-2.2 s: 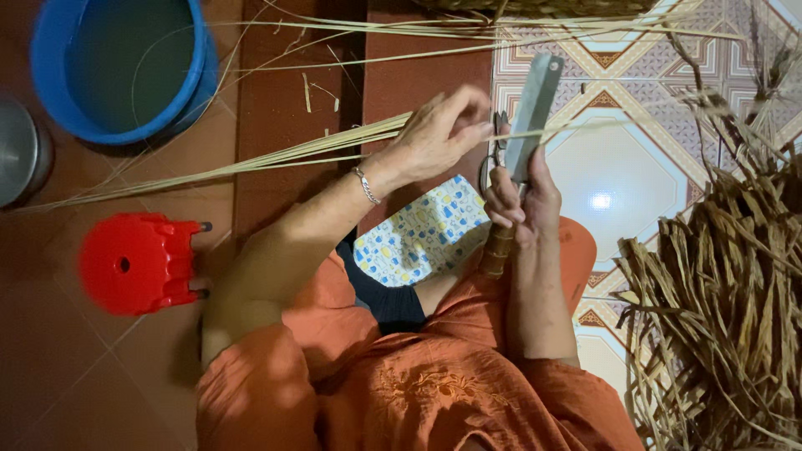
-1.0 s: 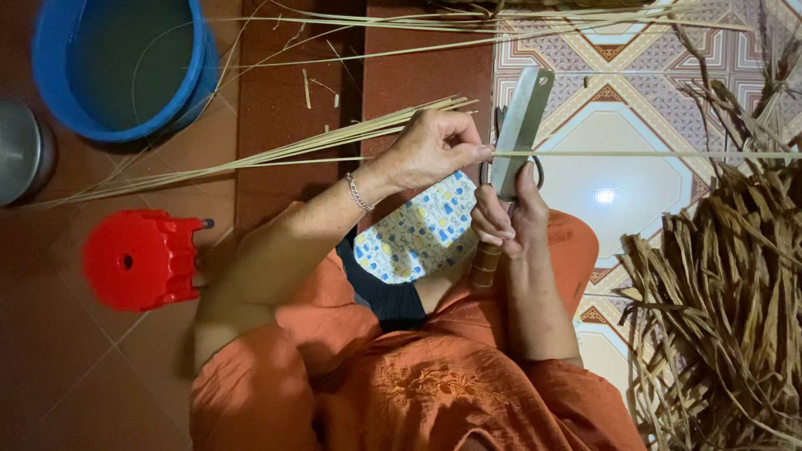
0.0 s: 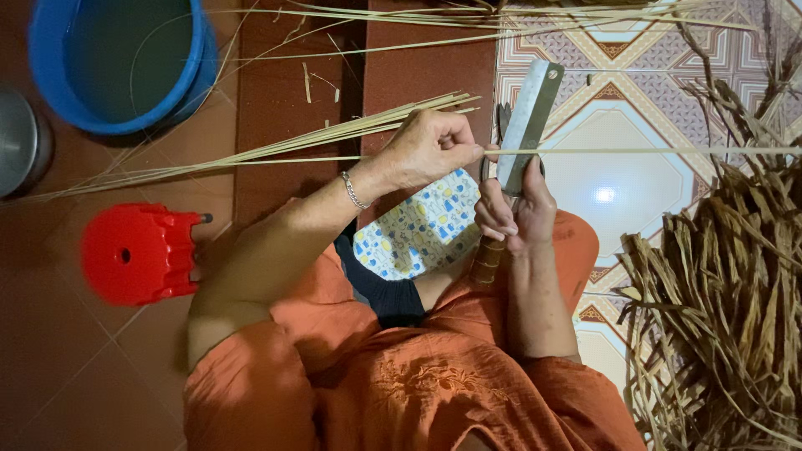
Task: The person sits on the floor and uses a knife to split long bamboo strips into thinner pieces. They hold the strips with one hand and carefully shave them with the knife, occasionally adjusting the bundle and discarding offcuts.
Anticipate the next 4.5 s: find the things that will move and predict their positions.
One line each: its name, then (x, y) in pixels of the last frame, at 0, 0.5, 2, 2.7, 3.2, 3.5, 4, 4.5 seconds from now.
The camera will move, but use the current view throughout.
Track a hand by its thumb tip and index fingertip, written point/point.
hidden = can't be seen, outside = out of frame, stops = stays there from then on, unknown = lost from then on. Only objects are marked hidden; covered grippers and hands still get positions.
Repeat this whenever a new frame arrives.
broad knife with wooden handle: (518, 155) (507, 155) (634, 169) (608, 103) (606, 100) (464, 126) (462, 131) (467, 109)
long thin bamboo strip: (504, 152) (503, 156) (470, 224) (437, 142) (402, 124) (447, 124) (445, 116) (402, 111)
left hand: (475, 151)/(460, 159) (482, 157)/(470, 161) (382, 176)/(374, 193) (373, 137)/(372, 138) (379, 117)/(376, 118) (422, 118)/(406, 123) (399, 119)/(377, 125) (384, 109)/(359, 116)
right hand: (540, 156)/(488, 149) (535, 156)/(484, 174) (636, 200)/(571, 188) (639, 100)/(596, 98) (627, 98)/(585, 76) (486, 122)/(447, 113) (476, 122)/(451, 127) (482, 93)/(469, 102)

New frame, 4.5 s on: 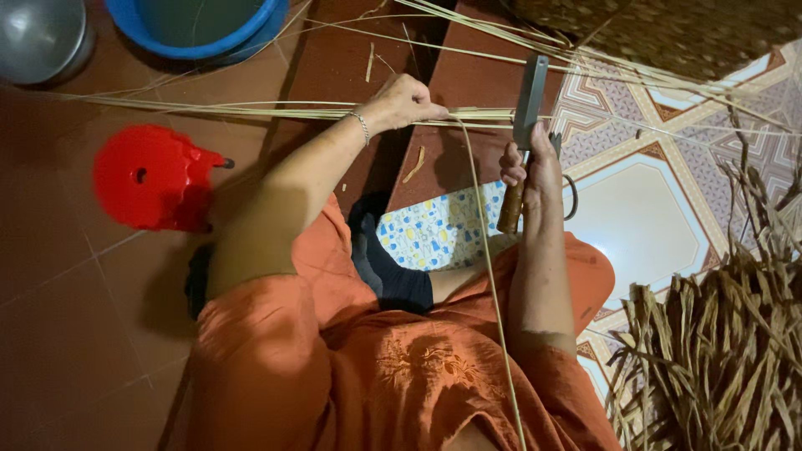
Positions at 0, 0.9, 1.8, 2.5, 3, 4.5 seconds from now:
broad knife with wooden handle: (523, 135) (523, 133) (567, 379) (632, 336) (626, 155) (493, 145)
long thin bamboo strip: (459, 121) (475, 137) (470, 287) (500, 295) (480, 184) (482, 145)
left hand: (442, 115)/(416, 116) (430, 116)/(422, 121) (446, 296)/(419, 283) (409, 201)/(402, 208) (450, 168)/(430, 166) (459, 145)/(430, 140)
right hand: (542, 124)/(526, 129) (543, 124)/(517, 130) (545, 293)/(486, 257) (611, 282)/(556, 240) (650, 176)/(604, 144) (511, 148)/(476, 141)

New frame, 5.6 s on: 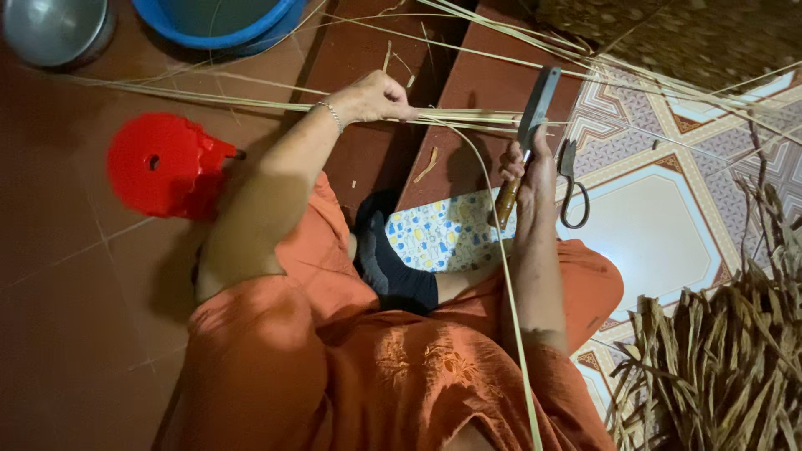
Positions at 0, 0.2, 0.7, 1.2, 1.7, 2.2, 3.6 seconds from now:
broad knife with wooden handle: (526, 138) (528, 135) (500, 166) (420, 410) (520, 308) (602, 160) (453, 165)
long thin bamboo strip: (459, 132) (468, 112) (499, 160) (446, 390) (419, 290) (426, 199) (449, 143)
left hand: (411, 117)/(395, 117) (412, 111)/(400, 118) (467, 157)/(450, 169) (412, 334)/(383, 316) (392, 224)/(391, 221) (420, 199)/(401, 172) (399, 125)/(393, 138)
right hand: (550, 123)/(520, 126) (550, 129)/(514, 117) (521, 170)/(479, 157) (515, 320)/(460, 291) (548, 297)/(493, 278) (621, 188)/(571, 157) (458, 170)/(441, 150)

